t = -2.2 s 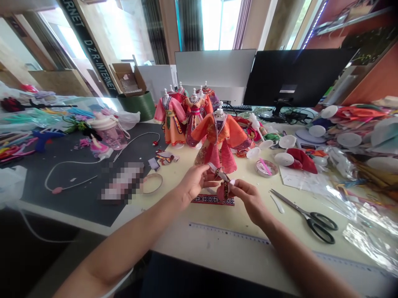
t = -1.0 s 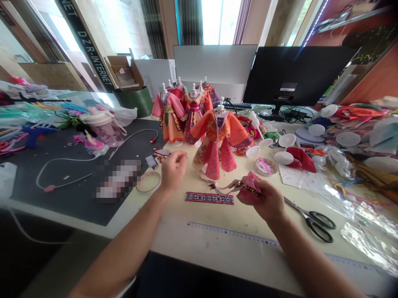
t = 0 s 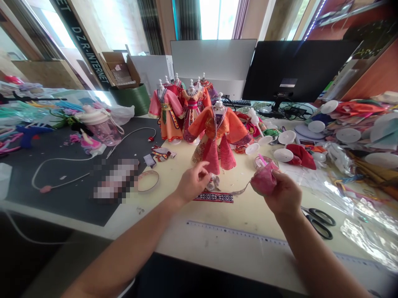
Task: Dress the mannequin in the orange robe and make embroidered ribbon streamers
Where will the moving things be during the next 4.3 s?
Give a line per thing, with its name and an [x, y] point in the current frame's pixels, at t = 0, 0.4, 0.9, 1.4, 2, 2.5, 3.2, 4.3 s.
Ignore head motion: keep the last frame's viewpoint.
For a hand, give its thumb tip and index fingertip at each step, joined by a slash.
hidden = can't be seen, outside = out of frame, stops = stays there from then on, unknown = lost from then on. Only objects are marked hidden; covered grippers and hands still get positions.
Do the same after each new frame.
pink fabric piece: [263, 180] [249, 191] [262, 178] [233, 189] [164, 153] [160, 165] stops
narrow brown embroidered ribbon: hidden hidden hidden hidden [213, 207] [213, 207] [223, 199] [213, 213]
left hand: [211, 174]/[211, 164] [239, 201]/[243, 184] [230, 195]/[226, 172] [232, 194]/[231, 197] [153, 153]/[158, 148] [194, 187]/[198, 185] [222, 198]/[224, 198] [204, 223]/[206, 232]
right hand: [270, 172]/[271, 177] [255, 180]/[246, 185] [272, 172]/[273, 178] [237, 192]/[233, 195] [232, 188]/[231, 191] [231, 192]/[226, 193] [228, 195]/[228, 200] [232, 203]/[226, 203]

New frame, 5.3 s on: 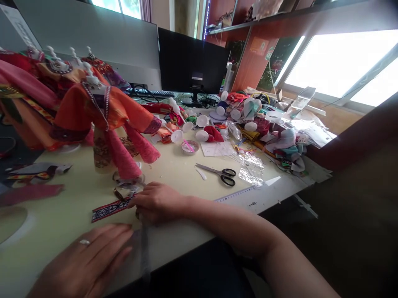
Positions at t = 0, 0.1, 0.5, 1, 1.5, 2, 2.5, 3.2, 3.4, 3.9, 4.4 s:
wide red-edged embroidered band: [113, 209] [113, 209] [113, 209] [113, 209] [112, 209] [121, 207] [163, 189] [158, 189] stops
narrow brown embroidered ribbon: [144, 244] [144, 244] [141, 250] [133, 252] [129, 257] [120, 259] [117, 257] [110, 239] [106, 233] [91, 252] [78, 255]
right hand: [139, 209]/[128, 207] [138, 210]/[127, 206] [139, 209]/[128, 207] [140, 206]/[127, 207] [142, 192]/[138, 192] [147, 195]/[149, 197] [181, 173]/[180, 178] [123, 241]/[127, 232] [122, 238]/[125, 242] [108, 271]/[109, 279] [140, 192]/[138, 194]

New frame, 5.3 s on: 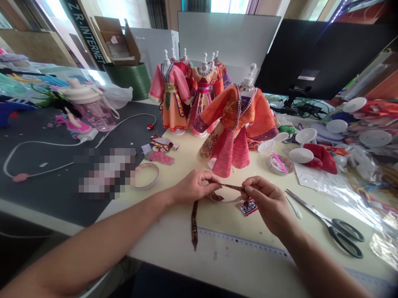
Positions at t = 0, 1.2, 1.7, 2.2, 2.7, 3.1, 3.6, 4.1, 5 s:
narrow brown embroidered ribbon: [233, 187] [251, 188] [231, 206] [231, 208] [234, 196] [236, 209] [233, 212] [230, 200] [228, 202]
left hand: [223, 187]/[222, 190] [211, 173]/[215, 167] [228, 197]/[225, 199] [230, 209]/[226, 210] [221, 195]/[219, 199] [218, 185]/[221, 178] [229, 202]/[229, 201] [224, 192]/[221, 196] [224, 195]/[227, 195]
right hand: [246, 187]/[244, 188] [258, 183]/[254, 180] [235, 207]/[230, 193] [234, 210]/[229, 196] [242, 197]/[235, 190] [246, 212]/[235, 195] [238, 215]/[228, 196] [234, 209]/[228, 193] [230, 203]/[228, 207]

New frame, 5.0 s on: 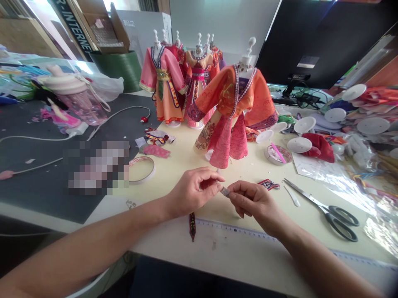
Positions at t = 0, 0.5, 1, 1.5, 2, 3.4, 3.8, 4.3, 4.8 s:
narrow brown embroidered ribbon: [226, 193] [225, 200] [227, 200] [230, 195] [229, 195] [245, 205] [232, 212] [222, 193] [231, 186]
left hand: [222, 185]/[225, 185] [225, 195]/[224, 197] [219, 186]/[218, 187] [212, 168]/[205, 181] [225, 186]/[221, 189] [216, 174]/[214, 179] [234, 216]/[229, 213] [227, 188]/[223, 192] [232, 204]/[232, 205]
right hand: [228, 193]/[226, 198] [226, 199]/[225, 205] [230, 199]/[231, 203] [233, 193]/[233, 199] [232, 194]/[231, 199] [253, 197]/[250, 197] [240, 216]/[237, 214] [244, 180]/[240, 183] [233, 189]/[229, 193]

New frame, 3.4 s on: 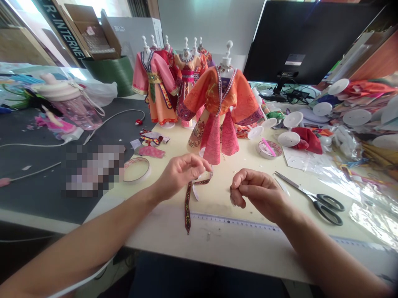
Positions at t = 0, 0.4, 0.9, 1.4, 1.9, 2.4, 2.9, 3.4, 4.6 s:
narrow brown embroidered ribbon: [233, 195] [221, 203] [211, 185] [220, 179] [221, 184] [219, 194] [216, 201] stops
left hand: [205, 169]/[204, 174] [223, 207]/[219, 205] [216, 181]/[213, 185] [222, 196]/[222, 197] [225, 200]/[223, 202] [215, 186]/[218, 183] [215, 188]/[219, 187] [213, 186]/[215, 190] [215, 190]/[217, 190]
right hand: [239, 188]/[236, 187] [230, 207]/[227, 204] [233, 173]/[230, 177] [222, 182]/[219, 186] [224, 179]/[222, 187] [221, 187]/[220, 196] [222, 192]/[219, 198] [223, 192]/[223, 201] [224, 195]/[222, 201]

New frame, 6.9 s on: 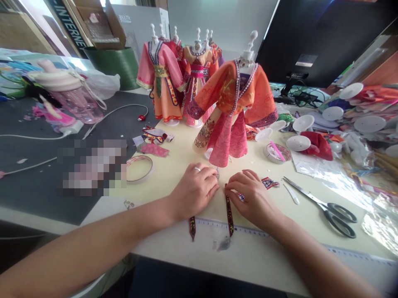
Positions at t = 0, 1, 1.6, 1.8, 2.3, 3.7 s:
narrow brown embroidered ribbon: [229, 214] [237, 219] stops
narrow brown embroidered ribbon: hidden [216, 177] [221, 191] [226, 194] [229, 190] [217, 202]
left hand: [217, 184]/[216, 186] [218, 186]/[214, 190] [223, 180]/[221, 192] [225, 189]/[219, 199] [218, 184]/[212, 193] [226, 186]/[222, 195]
right hand: [229, 188]/[225, 192] [240, 182]/[234, 178] [228, 195]/[221, 181] [228, 197]/[225, 197] [242, 200]/[238, 190] [216, 210]/[218, 218]

